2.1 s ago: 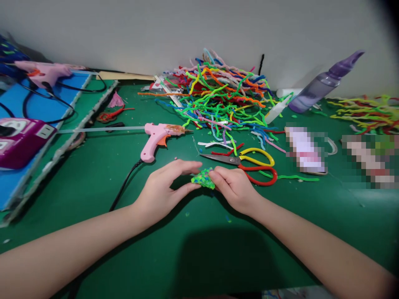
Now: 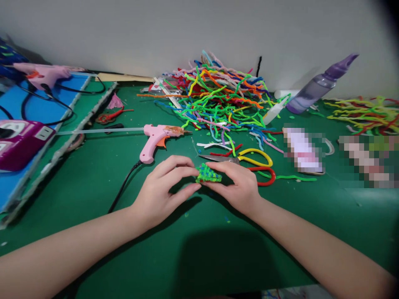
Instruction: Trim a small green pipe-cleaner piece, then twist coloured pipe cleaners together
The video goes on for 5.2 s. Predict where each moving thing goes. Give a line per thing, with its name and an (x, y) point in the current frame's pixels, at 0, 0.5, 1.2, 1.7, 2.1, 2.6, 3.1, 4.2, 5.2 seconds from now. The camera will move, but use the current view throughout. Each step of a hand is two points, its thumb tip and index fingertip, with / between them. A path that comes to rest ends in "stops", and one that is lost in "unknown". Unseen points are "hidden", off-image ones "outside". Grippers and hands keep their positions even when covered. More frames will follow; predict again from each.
small green woven pipe-cleaner piece: (208, 174) (205, 174) (208, 172) (212, 173) (210, 175) (205, 174) (201, 173) (197, 172) (202, 178)
left hand: (194, 183)/(200, 176) (197, 179)/(197, 179) (196, 182)/(199, 173) (194, 184)/(200, 181) (198, 185)/(202, 177) (195, 183)/(199, 178) (194, 183)/(197, 179) (196, 181)/(197, 161) (197, 186)/(200, 181)
right hand: (205, 183)/(205, 166) (208, 184)/(203, 168) (208, 179)/(205, 164) (211, 183)/(209, 169) (211, 184)/(214, 173) (213, 183)/(208, 173) (213, 179)/(208, 173) (210, 181)/(205, 174) (210, 180)/(209, 178)

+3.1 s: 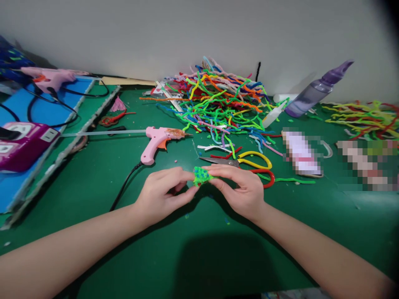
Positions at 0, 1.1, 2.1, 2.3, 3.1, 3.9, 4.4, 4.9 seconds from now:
small green woven pipe-cleaner piece: (201, 175) (197, 174) (202, 180) (202, 180) (199, 173) (213, 157) (219, 140) (219, 144)
left hand: (194, 185)/(197, 181) (196, 183)/(197, 163) (197, 187)/(200, 183) (198, 186)/(199, 185) (196, 180)/(197, 166) (152, 153)/(147, 158) (157, 154)/(145, 165) (160, 153)/(149, 161)
right hand: (213, 180)/(208, 175) (210, 183)/(205, 176) (210, 182)/(209, 180) (208, 179)/(207, 178) (211, 177)/(206, 170) (222, 163)/(219, 158) (228, 143)/(225, 139) (232, 150)/(229, 144)

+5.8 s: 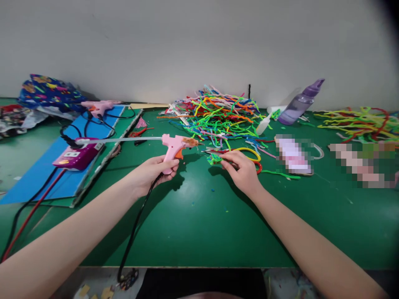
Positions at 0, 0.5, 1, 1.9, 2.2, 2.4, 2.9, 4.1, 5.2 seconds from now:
pink hot glue gun with stained nozzle: (176, 145) (178, 148) (169, 150) (176, 161) stops
left hand: (181, 163)/(177, 165) (174, 158)/(174, 171) (173, 164)/(166, 173) (181, 175)/(179, 180) (182, 175)/(177, 183) (181, 177)/(173, 186) (182, 178)/(177, 186) (182, 178)/(172, 189) (181, 178)/(172, 188)

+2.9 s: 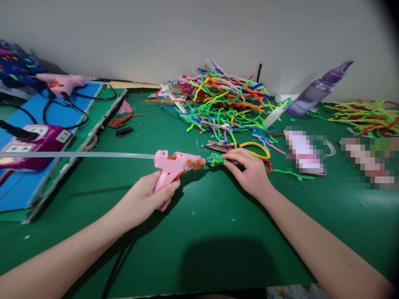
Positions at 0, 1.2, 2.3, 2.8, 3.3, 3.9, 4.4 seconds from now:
left hand: (180, 184)/(173, 193) (179, 183)/(167, 197) (178, 183)/(167, 197) (178, 183)/(165, 199) (177, 182)/(166, 198) (178, 185)/(164, 202) (178, 185)/(164, 202)

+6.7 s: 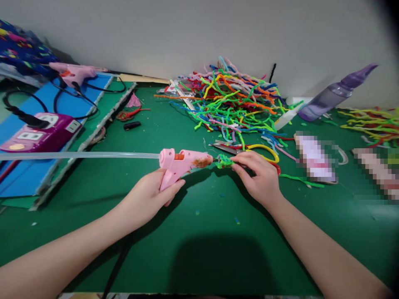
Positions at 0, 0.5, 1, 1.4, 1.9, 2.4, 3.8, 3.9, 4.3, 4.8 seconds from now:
small green woven pipe-cleaner piece: (224, 162) (224, 160) (228, 155) (227, 156) (227, 160) (227, 169) (228, 172) (228, 172) (225, 172) (225, 166)
pink hot glue gun with stained nozzle: (179, 163) (180, 165) (180, 164) (179, 163) (176, 158) (173, 147) (184, 134) stops
left hand: (184, 182)/(168, 199) (185, 184)/(169, 201) (185, 183)/(168, 200) (185, 182)/(170, 198) (183, 176)/(173, 183) (178, 165)/(170, 162) (182, 140)/(175, 134) (188, 147)/(183, 143) (226, 184)/(220, 175) (223, 172)/(211, 174)
right hand: (236, 165)/(230, 161) (237, 165)/(231, 160) (240, 162)/(235, 156) (240, 162)/(235, 155) (238, 166)/(235, 161) (236, 174)/(235, 171) (233, 180)/(235, 175) (231, 183)/(234, 176) (229, 185)/(227, 175) (236, 182)/(227, 178)

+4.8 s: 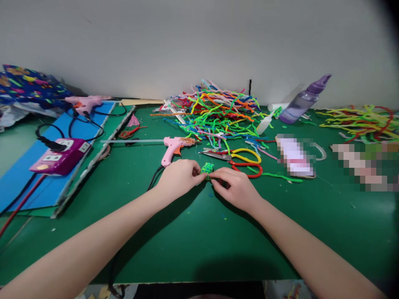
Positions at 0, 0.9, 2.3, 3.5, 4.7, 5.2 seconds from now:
small green woven pipe-cleaner piece: (208, 169) (195, 172) (195, 174) (199, 176) stops
scissors with red and yellow handles: (231, 157) (231, 161) (223, 197) (237, 191) (225, 201) (222, 202)
left hand: (207, 174)/(198, 177) (192, 177)/(192, 175) (197, 174)/(202, 169) (196, 173)/(197, 173) (198, 178)/(200, 175) (200, 178)/(200, 175)
right hand: (216, 181)/(209, 179) (249, 169)/(245, 163) (231, 215)/(220, 195) (244, 210)/(236, 190) (231, 221)/(221, 201) (239, 228)/(219, 205)

